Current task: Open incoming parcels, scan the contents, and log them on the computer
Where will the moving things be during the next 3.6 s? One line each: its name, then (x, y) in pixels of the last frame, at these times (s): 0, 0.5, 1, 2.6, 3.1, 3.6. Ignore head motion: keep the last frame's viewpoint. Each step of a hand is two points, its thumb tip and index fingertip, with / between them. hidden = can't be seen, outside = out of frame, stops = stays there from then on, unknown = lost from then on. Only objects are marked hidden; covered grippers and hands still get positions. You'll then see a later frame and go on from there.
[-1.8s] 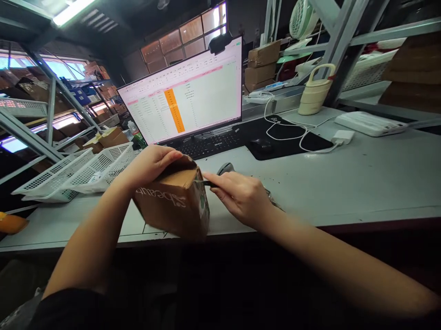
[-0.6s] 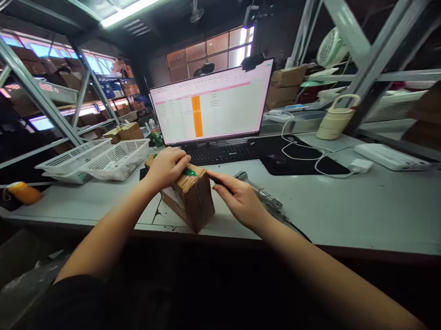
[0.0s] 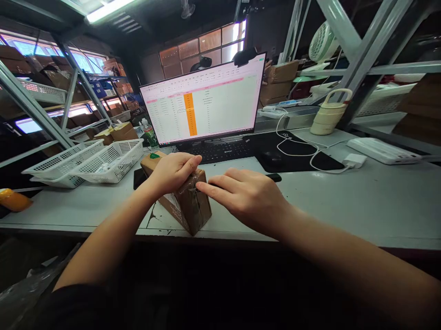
brown cardboard shipping box: (185, 199) (185, 199) (182, 202) (185, 181) (179, 183) (185, 178)
black utility knife: (265, 179) (241, 172) (224, 168) (217, 206) stops
flat tan product box: hidden hidden hidden (181, 159) (171, 165) (185, 170)
left hand: (202, 156)/(189, 174) (200, 156)/(190, 174) (159, 160)/(163, 175) unknown
right hand: (217, 187)/(199, 185) (218, 179)/(205, 180) (234, 172)/(220, 166) (207, 162)/(200, 155) (184, 183)/(177, 169) (185, 171)/(193, 176)

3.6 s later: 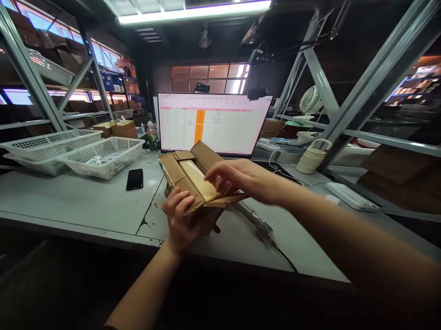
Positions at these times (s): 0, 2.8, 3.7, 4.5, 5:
flat tan product box: (198, 180) (166, 190) (166, 190) (157, 194) (150, 186)
gray barcode scanner: (247, 214) (247, 214) (241, 203) (230, 212) (242, 209)
left hand: (206, 211)/(194, 198) (90, 195)/(97, 187) (152, 195)/(148, 167) (144, 174)/(141, 168) (144, 176)/(142, 167)
right hand: (203, 181)/(204, 187) (180, 189)/(179, 185) (232, 201)/(230, 191) (226, 224)/(222, 190) (233, 191)/(230, 195)

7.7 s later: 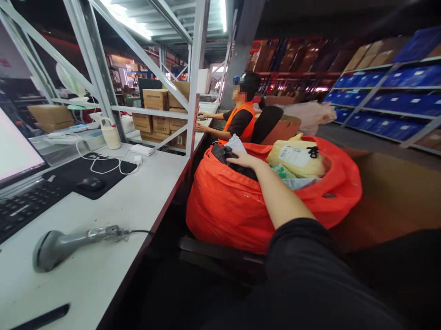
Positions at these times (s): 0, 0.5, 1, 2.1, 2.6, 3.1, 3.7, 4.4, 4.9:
gray barcode scanner: (69, 244) (69, 244) hidden hidden outside (62, 250) stops
black plastic mailer bag: (231, 159) (254, 114) hidden hidden hidden hidden hidden hidden hidden
right hand: (228, 156)/(230, 153) (276, 99)/(269, 103) unknown

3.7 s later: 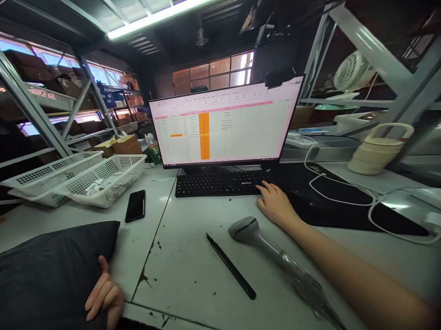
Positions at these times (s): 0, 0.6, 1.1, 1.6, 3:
gray barcode scanner: (265, 246) (265, 246) (265, 246) (336, 257) (354, 277)
black plastic mailer bag: (52, 275) (51, 279) (50, 283) (172, 312) outside
right hand: (260, 197)/(257, 187) (254, 194)/(250, 184) (255, 221)/(249, 199) (339, 266)/(325, 231) (244, 212)/(245, 211)

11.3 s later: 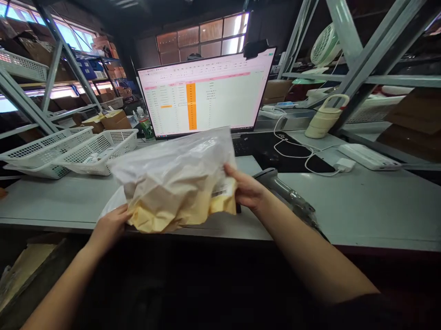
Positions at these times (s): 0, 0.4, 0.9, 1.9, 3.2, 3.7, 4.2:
gray barcode scanner: (283, 190) (283, 190) (284, 185) (251, 198) (247, 206) (257, 183) hidden
yellow garment in frosted bag: (178, 182) (175, 211) (173, 218) (217, 209) stops
yellow garment in frosted bag: (115, 204) (115, 204) (115, 204) (108, 189) (142, 230) (139, 235) (151, 235)
left hand: (126, 219)/(137, 214) (187, 238)/(193, 211) (211, 256)/(220, 224) (150, 191)/(145, 176) (190, 242)/(190, 199) (195, 244)/(199, 206) (160, 185)/(157, 177)
right hand: (218, 167)/(208, 175) (207, 193)/(203, 177) (257, 184)/(271, 162) (231, 212)/(221, 174) (220, 228)/(204, 177) (235, 199)/(228, 157) unknown

